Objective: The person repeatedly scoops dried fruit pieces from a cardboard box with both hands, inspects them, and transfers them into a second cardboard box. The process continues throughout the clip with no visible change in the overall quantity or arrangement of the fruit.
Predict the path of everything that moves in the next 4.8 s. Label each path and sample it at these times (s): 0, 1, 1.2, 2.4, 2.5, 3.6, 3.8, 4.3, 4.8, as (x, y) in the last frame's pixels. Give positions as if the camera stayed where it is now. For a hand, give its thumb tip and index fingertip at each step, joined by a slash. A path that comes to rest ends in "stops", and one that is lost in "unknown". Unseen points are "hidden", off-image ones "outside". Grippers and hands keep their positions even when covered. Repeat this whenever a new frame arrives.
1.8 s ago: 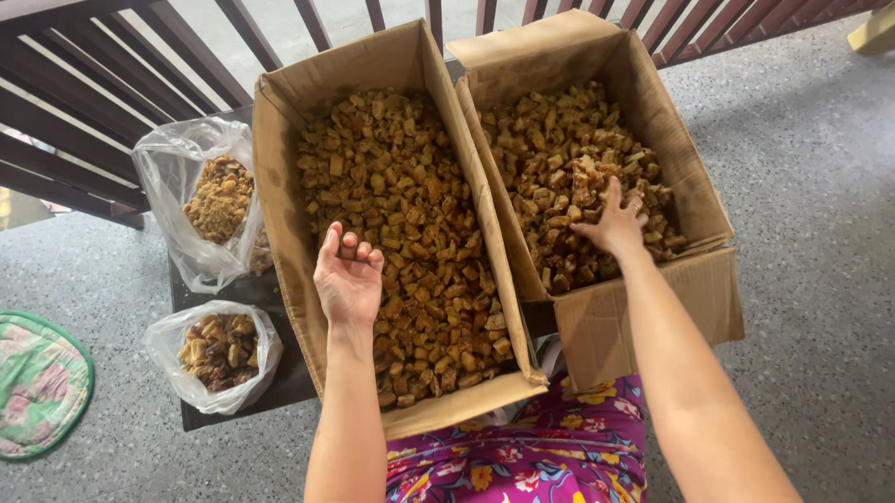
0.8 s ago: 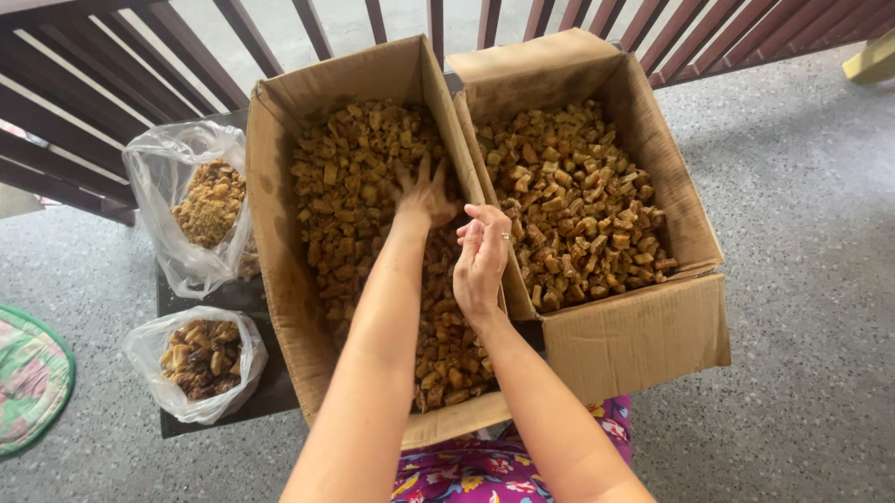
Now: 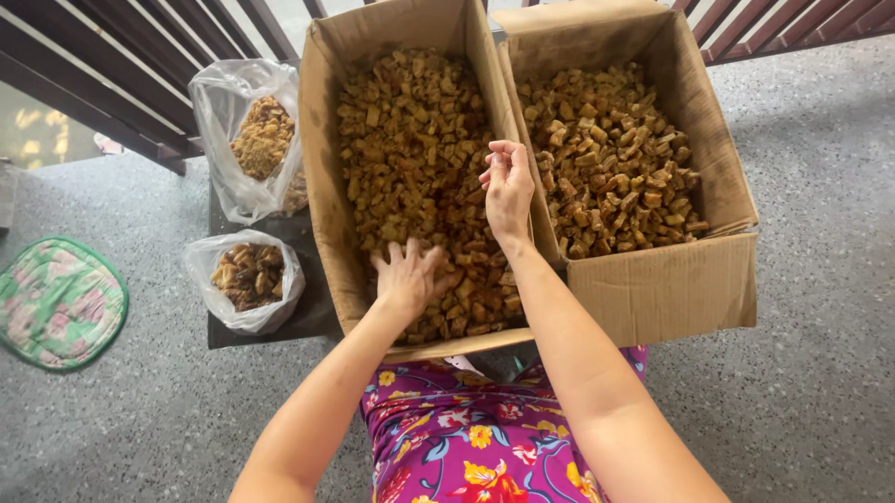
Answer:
handful of golden-brown dried fruit pieces: hidden (443, 199) (451, 199) (461, 195) (459, 198) (675, 199) hidden hidden hidden
left hand: (450, 280)/(435, 253) (397, 172)/(405, 154) (393, 171)/(402, 156) (425, 196)/(426, 179) (432, 195)/(435, 176) (364, 164)/(359, 157) (365, 166)/(361, 158) (406, 194)/(387, 169) (414, 232)/(376, 206)
right hand: (495, 154)/(491, 147) (490, 171)/(449, 174) (495, 171)/(458, 173) (507, 170)/(463, 164) (503, 169)/(457, 164) (703, 149)/(702, 149) (693, 115)/(699, 109) (492, 167)/(482, 158) (479, 186)/(472, 182)

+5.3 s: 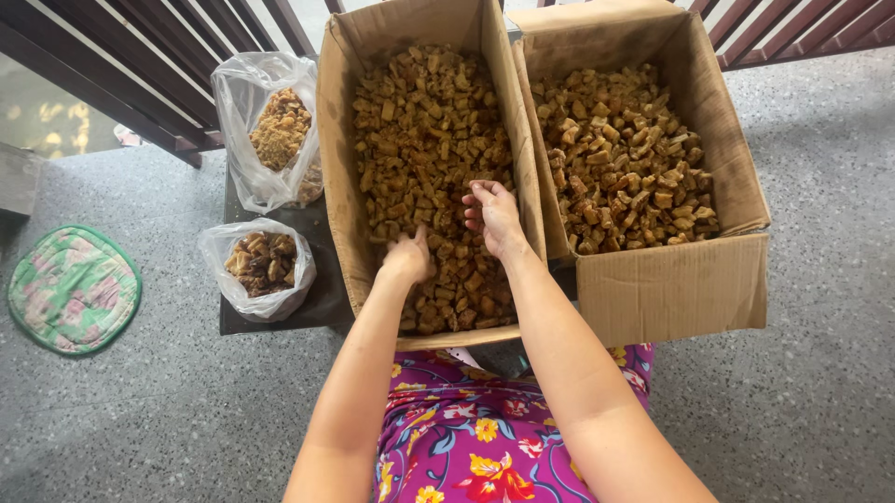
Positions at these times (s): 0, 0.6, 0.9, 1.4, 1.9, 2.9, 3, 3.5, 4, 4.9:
handful of golden-brown dried fruit pieces: hidden (455, 216) (457, 211) (455, 206) (451, 206) (615, 164) (660, 181) hidden hidden hidden
left hand: (418, 264)/(419, 222) (437, 194)/(444, 177) (437, 227)/(439, 206) (462, 237)/(454, 205) (447, 220)/(438, 194) (446, 223)/(437, 204) (477, 249)/(465, 212) (469, 299)/(448, 239) (469, 306)/(471, 265) (441, 161)/(448, 155)
right hand: (477, 185)/(471, 185) (477, 168)/(436, 186) (489, 163)/(441, 174) (505, 157)/(439, 163) (494, 162)/(435, 172) (630, 137)/(626, 136) (665, 150)/(670, 146) (549, 147)/(550, 135) (480, 197)/(479, 193) (493, 170)/(442, 165)

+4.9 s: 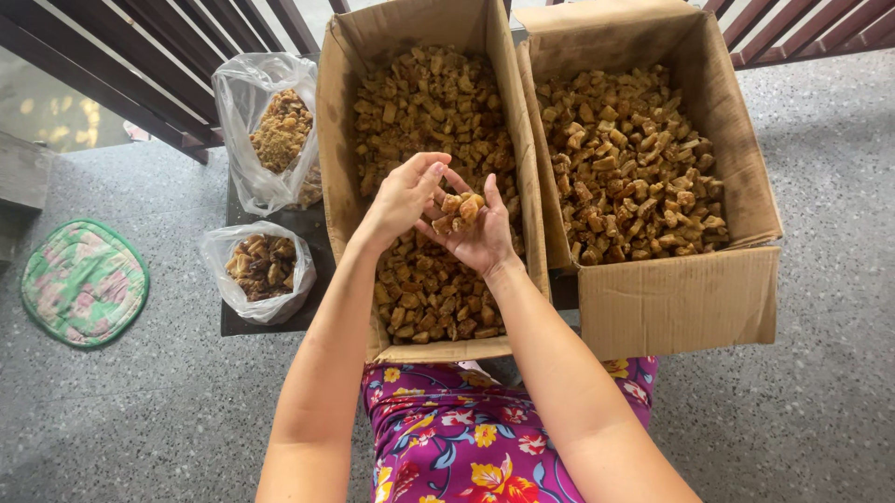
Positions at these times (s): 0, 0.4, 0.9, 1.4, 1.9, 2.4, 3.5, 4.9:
handful of golden-brown dried fruit pieces: (457, 211) (455, 210) (484, 210) (487, 202) (450, 224) (451, 228) (450, 219) hidden
left hand: (440, 166)/(449, 160) (409, 142)/(420, 136) (417, 156)/(391, 124) (424, 188)/(427, 174) (431, 190)/(438, 178) (414, 201)/(439, 176) (418, 184)/(432, 186) (390, 169)/(398, 166)
right hand: (495, 176)/(442, 169) (496, 173)/(442, 172) (505, 184)/(486, 180) (513, 178)/(492, 161) (466, 192)/(429, 193) (462, 195)/(430, 202) (471, 191)/(442, 194) (655, 65)/(637, 74)

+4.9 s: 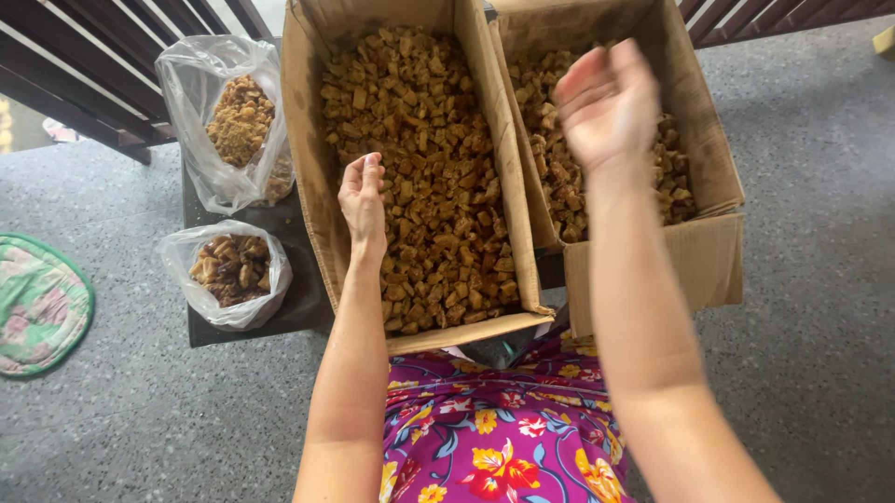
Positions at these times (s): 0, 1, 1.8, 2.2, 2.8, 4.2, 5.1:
handful of golden-brown dried fruit pieces: hidden hidden (443, 205) (447, 203) (470, 181) (465, 190) (450, 204)
left hand: (369, 159)/(377, 156) (435, 227)/(403, 193) (436, 194)/(434, 176) (435, 166)/(436, 153) (418, 199)/(416, 177) (396, 252)/(391, 215) (433, 169)/(441, 154)
right hand: (628, 44)/(610, 53) (458, 186)/(458, 183) (479, 162)/(436, 170) (483, 162)/(428, 165) (490, 148)/(469, 143) (481, 164)/(456, 157) (485, 163)/(429, 158)

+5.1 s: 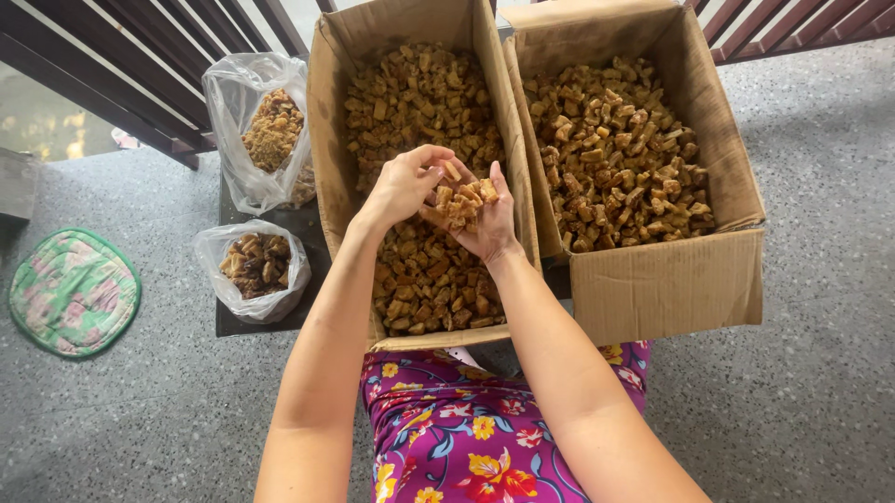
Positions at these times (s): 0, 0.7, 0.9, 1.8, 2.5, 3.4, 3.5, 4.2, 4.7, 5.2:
handful of golden-brown dried fruit pieces: (463, 200) (463, 192) (452, 200) (445, 210) (442, 209) (491, 167) (532, 152) hidden hidden hidden
handful of golden-brown dried fruit pieces: hidden hidden hidden hidden hidden hidden hidden hidden (441, 213) (452, 197)
left hand: (446, 165)/(455, 151) (424, 184)/(421, 164) (404, 172)/(414, 169) (402, 167)/(418, 181) (409, 163)/(426, 182) (418, 199)/(414, 190) (428, 208)/(422, 195) (456, 280)/(443, 235) (453, 172)/(451, 169) (417, 182)/(415, 166)
right hand: (498, 161)/(444, 155) (497, 161)/(461, 157) (462, 165)/(444, 170) (452, 177)/(432, 183) (445, 185)/(434, 180) (506, 140)/(488, 134) (545, 131)/(533, 123) (476, 151)/(476, 138) (480, 167)/(437, 175) (483, 165)/(443, 160)

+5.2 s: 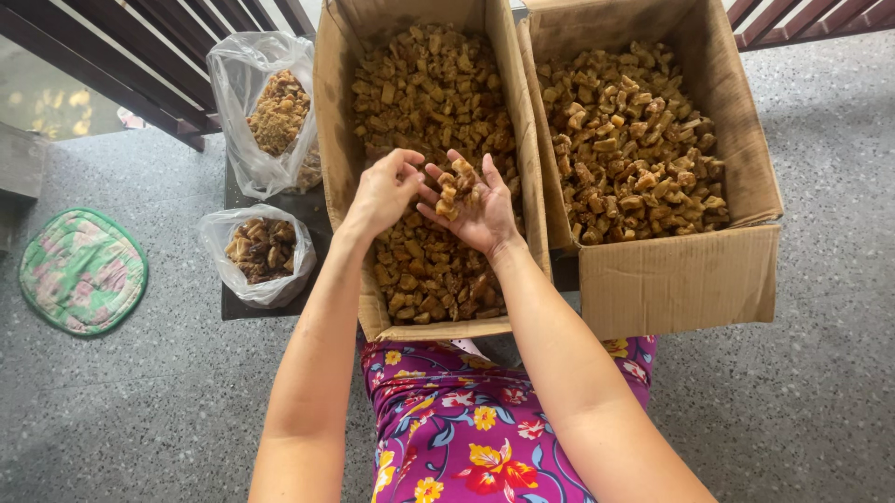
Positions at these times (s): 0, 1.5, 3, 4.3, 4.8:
left hand: (423, 174)/(421, 158) (436, 176)/(434, 156) (451, 252)/(465, 251) (231, 239)/(221, 233) (422, 190)/(420, 181)
right hand: (491, 157)/(450, 152) (485, 161)/(449, 155) (542, 145)/(547, 125) (462, 214)/(463, 203) (470, 181)/(444, 200)

